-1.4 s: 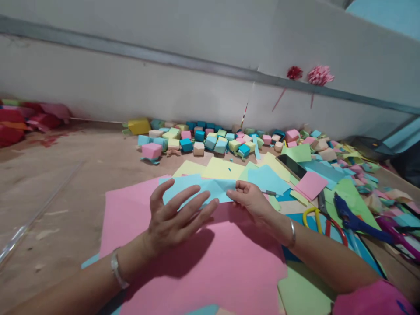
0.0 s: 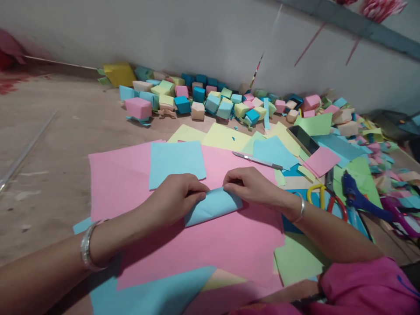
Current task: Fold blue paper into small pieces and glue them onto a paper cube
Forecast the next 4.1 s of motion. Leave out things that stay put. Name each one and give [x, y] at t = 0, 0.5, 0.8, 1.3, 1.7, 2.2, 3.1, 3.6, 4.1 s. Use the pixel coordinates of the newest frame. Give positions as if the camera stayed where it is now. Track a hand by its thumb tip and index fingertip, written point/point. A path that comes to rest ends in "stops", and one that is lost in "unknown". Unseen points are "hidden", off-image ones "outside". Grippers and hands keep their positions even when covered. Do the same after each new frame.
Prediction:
folded light blue paper: [213, 207] [213, 205] [215, 204] [215, 202] [217, 202] [220, 209] [223, 201] [219, 193] [219, 181]
left hand: [205, 195]/[212, 197] [199, 193]/[203, 197] [198, 192]/[203, 197] [198, 194]/[206, 201] [213, 185]/[210, 191] [217, 195]/[213, 194] [218, 203]/[214, 199] [212, 200]/[216, 192] [216, 196]/[216, 186]
right hand: [228, 186]/[227, 193] [226, 186]/[230, 191] [231, 183]/[228, 189] [233, 181]/[231, 186] [234, 181]/[232, 186] [236, 181]/[234, 187] [237, 186]/[233, 188] [233, 180]/[232, 184] [229, 194]/[225, 196]

